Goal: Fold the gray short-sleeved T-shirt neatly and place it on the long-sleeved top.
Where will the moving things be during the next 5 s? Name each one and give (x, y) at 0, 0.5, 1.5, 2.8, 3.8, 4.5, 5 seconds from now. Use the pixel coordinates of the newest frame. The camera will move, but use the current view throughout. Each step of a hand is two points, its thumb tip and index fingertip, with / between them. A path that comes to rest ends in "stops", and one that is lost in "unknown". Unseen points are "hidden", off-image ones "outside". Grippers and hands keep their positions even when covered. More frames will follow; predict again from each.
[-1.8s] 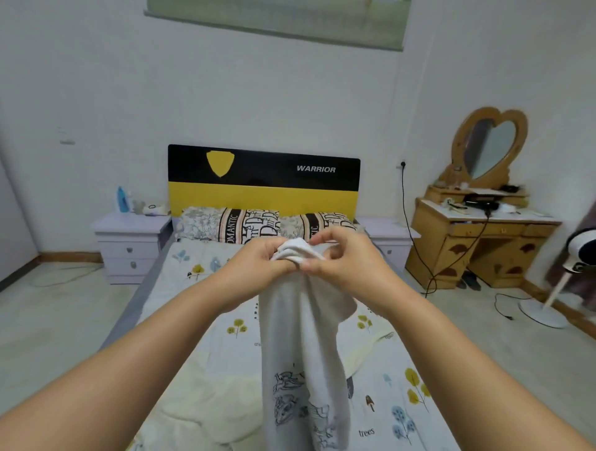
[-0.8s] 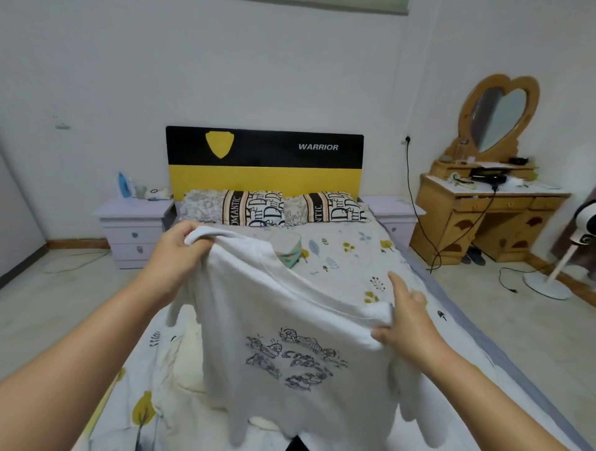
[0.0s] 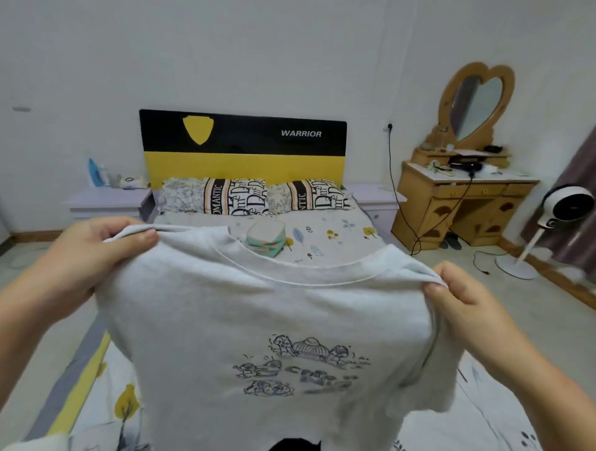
gray Chip 'n Dale T-shirt: (279, 363) (292, 393) (281, 414) outside outside outside outside
left hand: (158, 232)/(166, 239) (196, 305)/(190, 320) (232, 351)/(224, 345) outside/(200, 448) outside outside outside/(222, 449)
right hand: (421, 279)/(421, 294) (371, 314)/(382, 321) (327, 346)/(334, 341) outside outside outside outside

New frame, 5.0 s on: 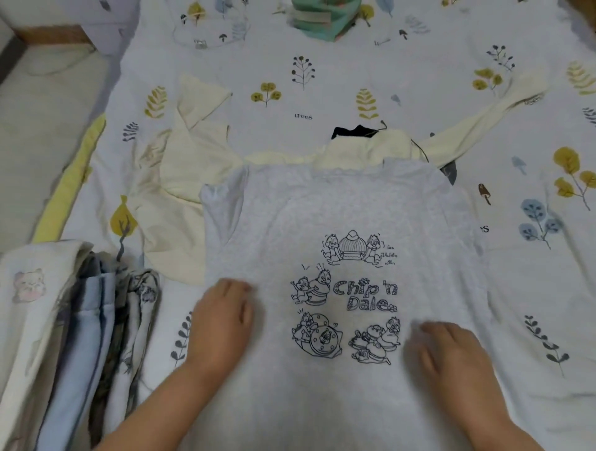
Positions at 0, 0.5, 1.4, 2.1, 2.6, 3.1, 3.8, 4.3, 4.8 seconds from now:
gray Chip 'n Dale T-shirt: (345, 321) (333, 296) (343, 282) (341, 278) (342, 244) (347, 278) (396, 281) (371, 273) (387, 272)
left hand: (243, 303)/(248, 294) (207, 207)/(215, 196) (258, 256)/(263, 254) (243, 298)/(248, 271) (240, 259)/(238, 235) (293, 249)/(291, 241) (425, 216)/(432, 218) (400, 194)/(402, 206) (389, 239)/(408, 228)
right hand: (419, 367)/(418, 345) (283, 221)/(281, 210) (293, 208)/(298, 193) (297, 198)/(287, 174) (282, 217)/(286, 182) (371, 207)/(366, 194) (466, 218)/(482, 220) (430, 246)/(441, 213) (404, 218)/(401, 221)

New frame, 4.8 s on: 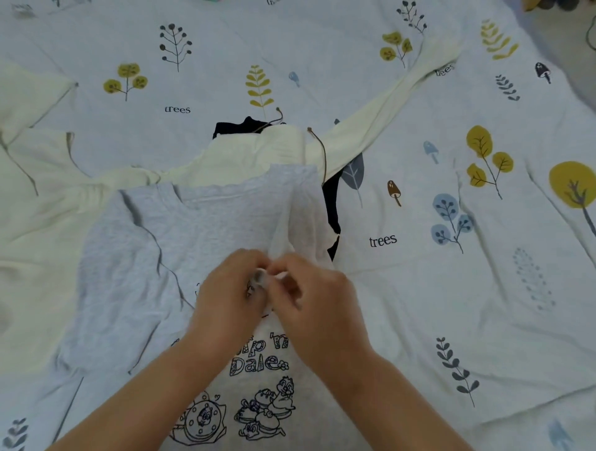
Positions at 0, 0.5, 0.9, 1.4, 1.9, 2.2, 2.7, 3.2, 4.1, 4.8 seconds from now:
gray Chip 'n Dale T-shirt: (247, 349) (224, 343) (224, 341) (248, 337) (243, 350) (239, 391) (233, 438) (224, 450) (216, 294) (242, 273)
left hand: (266, 284)/(280, 274) (216, 303)/(232, 262) (276, 216)/(278, 192) (322, 180)/(326, 155) (293, 266)/(297, 226) (179, 410)/(179, 358) outside outside (19, 235)/(13, 213) (102, 145)/(104, 144)
right hand: (263, 271)/(264, 273) (289, 296)/(313, 277) (290, 289)/(304, 303) (356, 260)/(378, 233) (305, 282)/(321, 241) (348, 369)/(347, 320) outside/(413, 450) outside (381, 205)/(382, 186) (363, 146)/(364, 134)

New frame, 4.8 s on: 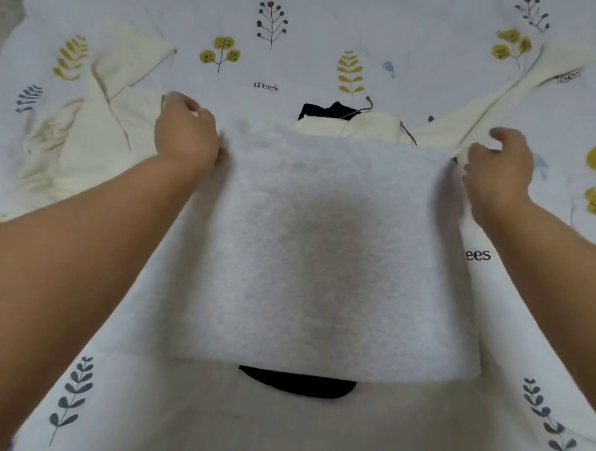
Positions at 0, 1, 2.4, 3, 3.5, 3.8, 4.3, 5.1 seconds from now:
gray Chip 'n Dale T-shirt: (312, 260) (298, 240) (264, 315) (265, 327) (265, 324) (261, 318) (261, 321) (266, 326)
left hand: (206, 106)/(205, 106) (147, 307)/(110, 303) (64, 339)/(183, 320) (187, 376)/(182, 343) (186, 349)/(140, 312) (124, 301)/(131, 305) (138, 427)/(108, 389) (150, 406)/(120, 328)
right hand: (473, 147)/(473, 134) (418, 331)/(432, 342) outside/(151, 401) outside (252, 423)/(261, 367) (253, 408)/(265, 351) outside/(258, 402) (229, 403)/(262, 329)

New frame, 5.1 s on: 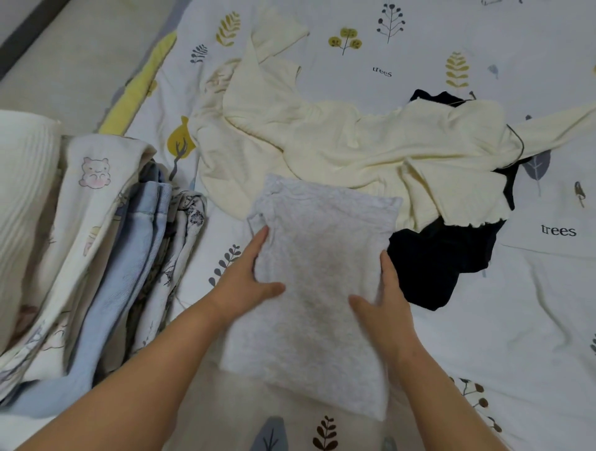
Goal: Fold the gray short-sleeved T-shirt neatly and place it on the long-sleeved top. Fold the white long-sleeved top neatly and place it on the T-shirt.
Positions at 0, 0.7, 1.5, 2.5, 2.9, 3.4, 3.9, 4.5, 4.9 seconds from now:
gray Chip 'n Dale T-shirt: (315, 293) (306, 288) (108, 235) (149, 259) (132, 254) (93, 194) stops
cream-white long-sleeved lace-up top: (386, 151) (386, 151) (386, 151) (386, 151) (386, 151) (386, 151) (386, 151) (366, 159) (390, 155)
left hand: (287, 285)/(267, 227) (218, 266)/(203, 146) unknown
right hand: (348, 294)/(378, 247) (412, 269)/(416, 172) unknown

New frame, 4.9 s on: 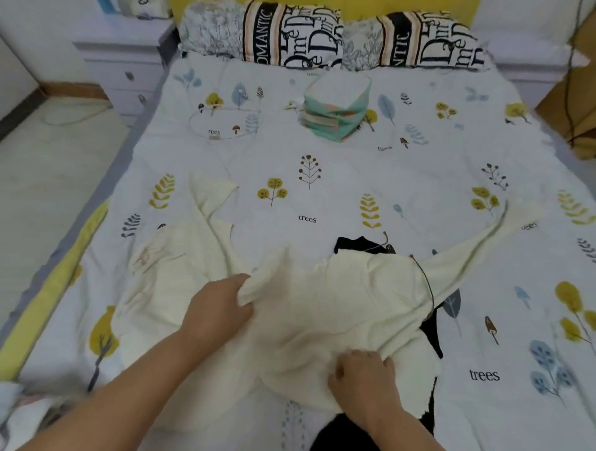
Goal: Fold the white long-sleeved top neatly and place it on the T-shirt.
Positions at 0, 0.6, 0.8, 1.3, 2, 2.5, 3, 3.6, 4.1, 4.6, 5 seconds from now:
cream-white long-sleeved lace-up top: (321, 321) (386, 384) outside hidden hidden hidden hidden hidden hidden outside outside
left hand: (247, 300)/(252, 283) outside/(384, 396) (329, 440)/(217, 103) unknown
right hand: (324, 369)/(333, 370) (427, 356)/(359, 313) unknown

